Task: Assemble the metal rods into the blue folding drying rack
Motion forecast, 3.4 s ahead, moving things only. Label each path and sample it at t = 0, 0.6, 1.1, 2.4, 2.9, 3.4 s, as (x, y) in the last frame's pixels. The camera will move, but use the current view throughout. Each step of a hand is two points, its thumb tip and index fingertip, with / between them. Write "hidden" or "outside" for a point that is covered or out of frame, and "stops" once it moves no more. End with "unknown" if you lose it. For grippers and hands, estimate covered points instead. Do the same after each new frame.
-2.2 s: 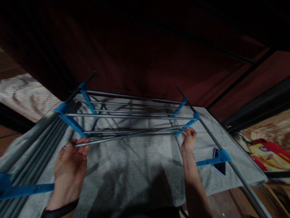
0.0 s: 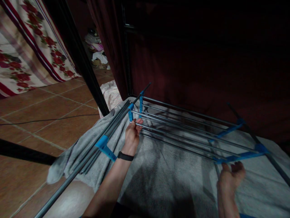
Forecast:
blue and grey drying rack frame: (179, 129) (179, 129) (179, 129) (173, 126) (175, 127) (176, 127)
grey metal rod: (174, 139) (175, 138) (174, 139) (171, 134) (174, 135) (175, 135)
left hand: (134, 121)/(135, 120) (134, 122)/(136, 121) (134, 124)/(135, 123) (133, 123)/(128, 121) (126, 116)/(131, 117) (127, 110)/(134, 116)
right hand: (222, 162)/(237, 160) (190, 150)/(188, 141) (190, 145)/(188, 139) stops

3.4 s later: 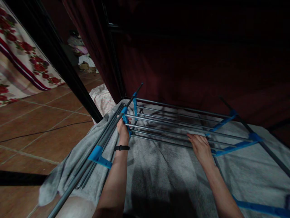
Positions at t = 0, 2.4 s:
right hand: (190, 141)/(186, 135) (131, 125)/(128, 124)

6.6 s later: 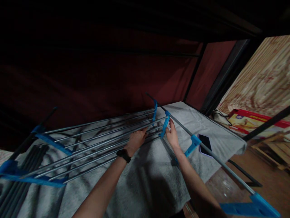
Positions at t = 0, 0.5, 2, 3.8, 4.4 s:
left hand: (146, 135)/(148, 129) (145, 134)/(148, 129) (142, 135)/(148, 130) (143, 147)/(148, 143) (143, 148)/(148, 143)
right hand: (167, 129)/(169, 119) (162, 127)/(163, 119) (162, 127)/(162, 119) (161, 140)/(160, 136) (162, 141)/(161, 136)

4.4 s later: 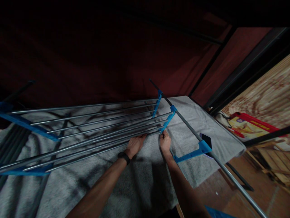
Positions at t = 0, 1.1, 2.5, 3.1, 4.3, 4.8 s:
blue and grey drying rack frame: (113, 129) (116, 128) (103, 133) (103, 133) (101, 134) (102, 131)
left hand: (142, 140)/(147, 136) (133, 158)/(140, 151) outside outside outside outside
right hand: (162, 136)/(162, 130) (156, 142)/(158, 133) (92, 137)/(96, 136) (90, 138)/(99, 137) (85, 138)/(97, 142) (84, 138)/(90, 132)

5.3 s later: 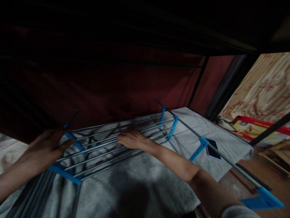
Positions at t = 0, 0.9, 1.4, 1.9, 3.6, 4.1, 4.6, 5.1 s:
blue and grey drying rack frame: (127, 139) (133, 138) (131, 139) (131, 139) (127, 139) stops

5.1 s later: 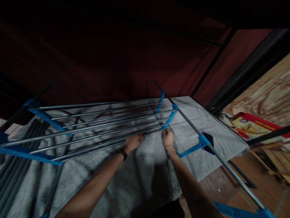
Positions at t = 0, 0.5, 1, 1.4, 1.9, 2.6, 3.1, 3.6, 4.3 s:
blue and grey drying rack frame: (119, 124) (119, 125) (122, 123) (130, 121) (125, 121) stops
left hand: (142, 138)/(143, 136) (142, 137)/(144, 135) (143, 140)/(145, 137) (130, 153)/(135, 145) (74, 166)/(73, 162) (59, 160)/(57, 154) (56, 159)/(58, 154) stops
right hand: (164, 132)/(163, 129) (164, 132)/(163, 129) (164, 133)/(164, 131) (163, 135)/(166, 129) (115, 152)/(109, 148) (87, 153)/(85, 152) (86, 152)/(85, 153) (86, 152)/(85, 153) (84, 153)/(85, 150)

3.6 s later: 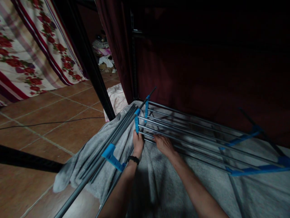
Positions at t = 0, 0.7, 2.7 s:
blue and grey drying rack frame: (190, 133) (190, 133) (183, 132)
left hand: (139, 132)/(141, 130) (140, 131)/(141, 130) (220, 121)/(219, 119)
right hand: (155, 139)/(152, 139) (153, 139)/(152, 137) (255, 122)/(252, 125)

